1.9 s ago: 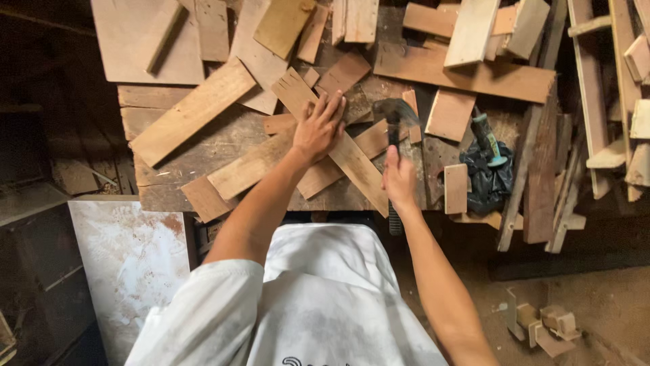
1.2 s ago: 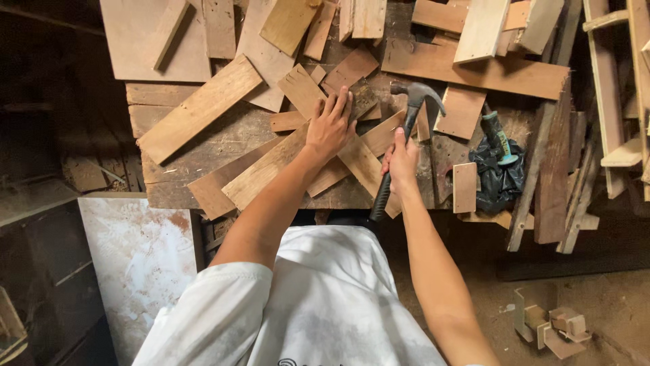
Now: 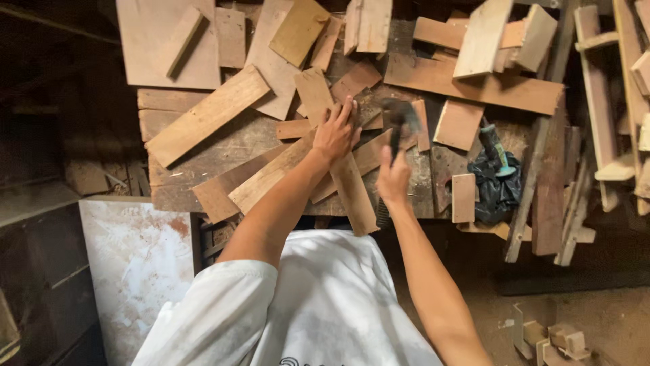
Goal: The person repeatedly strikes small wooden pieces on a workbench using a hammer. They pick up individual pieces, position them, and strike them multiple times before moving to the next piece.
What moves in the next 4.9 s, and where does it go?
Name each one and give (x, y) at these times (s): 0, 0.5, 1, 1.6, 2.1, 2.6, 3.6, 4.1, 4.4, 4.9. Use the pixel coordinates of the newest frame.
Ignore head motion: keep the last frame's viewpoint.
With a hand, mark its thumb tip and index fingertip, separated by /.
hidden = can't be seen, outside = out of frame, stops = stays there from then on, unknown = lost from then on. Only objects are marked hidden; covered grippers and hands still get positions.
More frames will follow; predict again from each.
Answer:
claw hammer with black handle: (394, 144) (401, 137) (397, 141) (391, 130) (395, 127) (395, 133) (396, 144) (387, 136) (390, 132) (393, 126)
left hand: (359, 130)/(353, 101) (358, 129)/(353, 100) (360, 131)/(354, 101) (358, 131)/(354, 101) (358, 131)/(355, 101) (357, 132)/(355, 101) (360, 134)/(355, 105) (360, 134)/(352, 114) stops
right hand: (385, 145)/(387, 143) (395, 137)/(387, 147) (389, 138)/(390, 145) (382, 128)/(394, 128) (386, 135)/(395, 138) (384, 135)/(393, 134) (385, 147)/(399, 135) (379, 141)/(387, 148) (381, 134)/(391, 141) (384, 130)/(400, 120)

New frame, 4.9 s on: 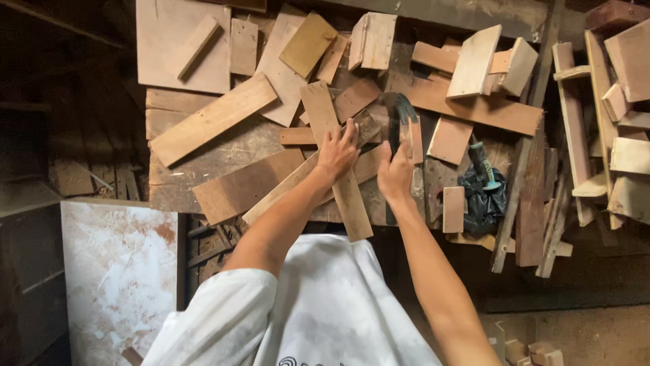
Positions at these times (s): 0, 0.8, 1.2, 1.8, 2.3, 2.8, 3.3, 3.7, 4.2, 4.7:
claw hammer with black handle: (394, 137) (387, 139) (387, 142) (408, 125) (417, 124) (405, 129) (413, 129) (414, 126) (403, 139) (407, 139)
left hand: (358, 151)/(355, 124) (360, 148)/(357, 120) (359, 148)/(354, 128) (357, 150)/(358, 122) (361, 153)/(359, 133) (357, 158)/(352, 142) (358, 156)/(354, 137) (354, 155)/(350, 146) (354, 155)/(353, 140) (357, 154)/(358, 137)
right hand: (386, 140)/(400, 131) (380, 136)/(397, 132) (379, 141)/(389, 144) (400, 128)/(399, 132) (412, 124)/(415, 133) (398, 125)/(409, 130) (409, 123)/(405, 142) (411, 121)/(411, 140) (395, 136)/(405, 138) (402, 141)/(408, 137)

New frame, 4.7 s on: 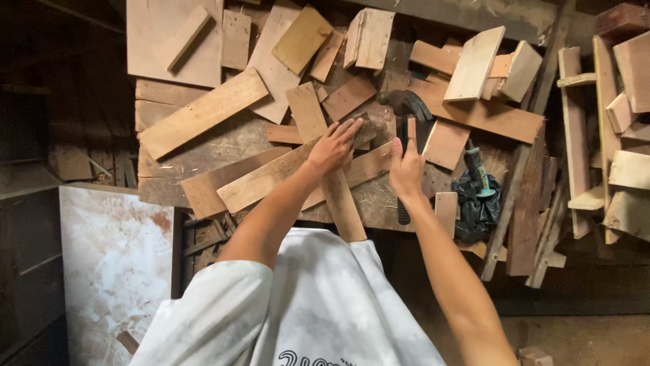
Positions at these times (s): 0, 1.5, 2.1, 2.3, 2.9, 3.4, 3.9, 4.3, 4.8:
claw hammer with black handle: (402, 137) (381, 134) (368, 145) (383, 137) (376, 148) (374, 143) (370, 148) (384, 153) (385, 165)
pale wooden plank with a dark, nailed end: (298, 163) (288, 171) (289, 171) (288, 170) (292, 170) (290, 168) (288, 169) (291, 167) (282, 155)
left hand: (352, 149)/(353, 132) (342, 145)/(345, 121) (343, 146)/(344, 122) (342, 146)/(345, 123) (344, 147)/(346, 122) (343, 149)/(345, 123) (343, 151)/(346, 125) (343, 153)/(344, 130) (335, 150)/(338, 125)
right hand: (396, 138)/(404, 135) (372, 140)/(380, 143) (361, 144)/(371, 146) (376, 139)/(391, 137) (369, 144)/(368, 151) (366, 144)/(372, 150) (363, 150)/(373, 152) (375, 158)/(379, 157) (368, 170)/(386, 163)

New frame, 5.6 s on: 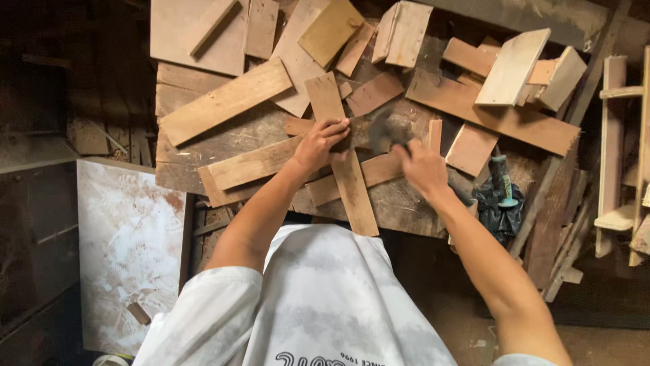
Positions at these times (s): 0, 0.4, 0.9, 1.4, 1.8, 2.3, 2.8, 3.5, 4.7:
claw hammer with black handle: (408, 155) (386, 168) (356, 155) (402, 173) (403, 183) (385, 146) (392, 153) (390, 156) (383, 155)
left hand: (343, 150)/(348, 129) (343, 156)/(350, 131) (348, 159)/(344, 142) (342, 165)/(353, 131) (347, 154)/(353, 116) (342, 135)/(351, 120) (347, 151)/(346, 127) (348, 156)/(348, 137) (345, 163)/(341, 140)
right hand: (396, 149)/(413, 153) (375, 168)/(392, 170) (351, 154)/(362, 157) (394, 166)/(399, 175) (395, 177)/(394, 188) (377, 141)/(381, 150) (387, 151)/(387, 163) (387, 154)/(384, 167) (376, 153)/(375, 161)

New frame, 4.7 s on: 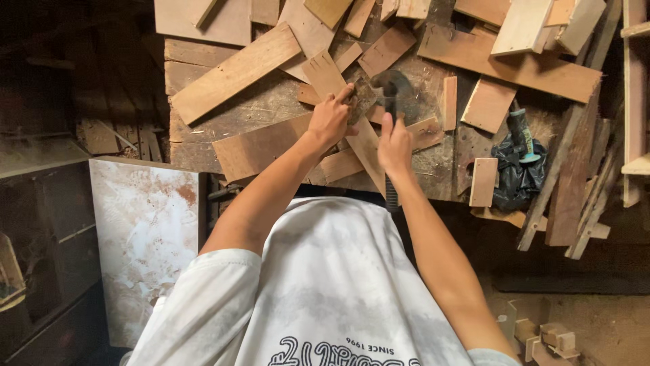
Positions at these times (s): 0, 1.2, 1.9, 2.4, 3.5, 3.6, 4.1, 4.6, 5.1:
claw hammer with black handle: (391, 120) (407, 104) (406, 123) (407, 131) (417, 124) (419, 130) (414, 125) (417, 127) (403, 132)
pale wooden plank with a dark, nailed end: (303, 142) (327, 104) (319, 117) (320, 122) (305, 132) (309, 131) (310, 136) (312, 135) (294, 130)
left hand: (353, 136)/(346, 112) (350, 73)/(361, 64) (350, 94)/(360, 76) (350, 102)/(361, 86) (343, 101)/(337, 107) (349, 100)/(341, 106) (363, 103)/(365, 83) (356, 109)/(356, 74) (358, 102)/(356, 97)
right hand: (384, 118)/(383, 129) (399, 104)/(410, 119) (393, 117)/(409, 137) (387, 126)/(403, 144) (408, 130)/(421, 137) (403, 126)/(417, 127) (400, 116)/(410, 119) (398, 120)/(410, 124) (397, 137)/(408, 139)

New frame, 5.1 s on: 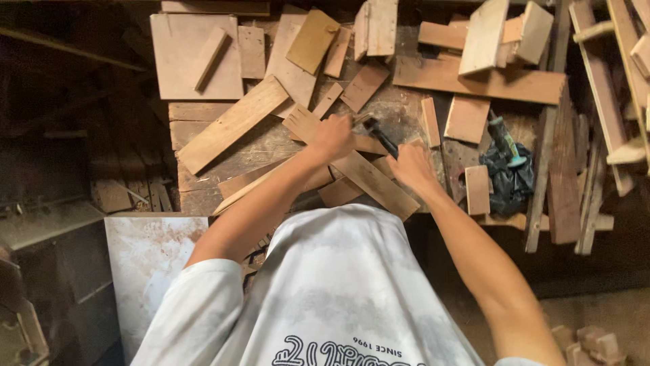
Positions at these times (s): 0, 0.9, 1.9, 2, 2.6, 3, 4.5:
claw hammer with black handle: (393, 151) (395, 156) (409, 170) (409, 168) (410, 155) (434, 137) (397, 145)
pale wooden plank with a dark, nailed end: (292, 163) (285, 136) (311, 161) (311, 162) (313, 163) (318, 165) (321, 181)
left hand: (347, 130)/(345, 126) (350, 119)/(350, 116) (353, 127)/(342, 112) (351, 127)/(335, 115) (351, 115)/(342, 118) (355, 117)/(350, 113) (363, 119)/(347, 138)
right hand: (388, 157)/(399, 157) (389, 158)/(397, 165) (398, 164)/(404, 170) (398, 166)/(403, 174) (391, 156)/(395, 155) (439, 110)/(438, 131) (411, 143)/(413, 151)

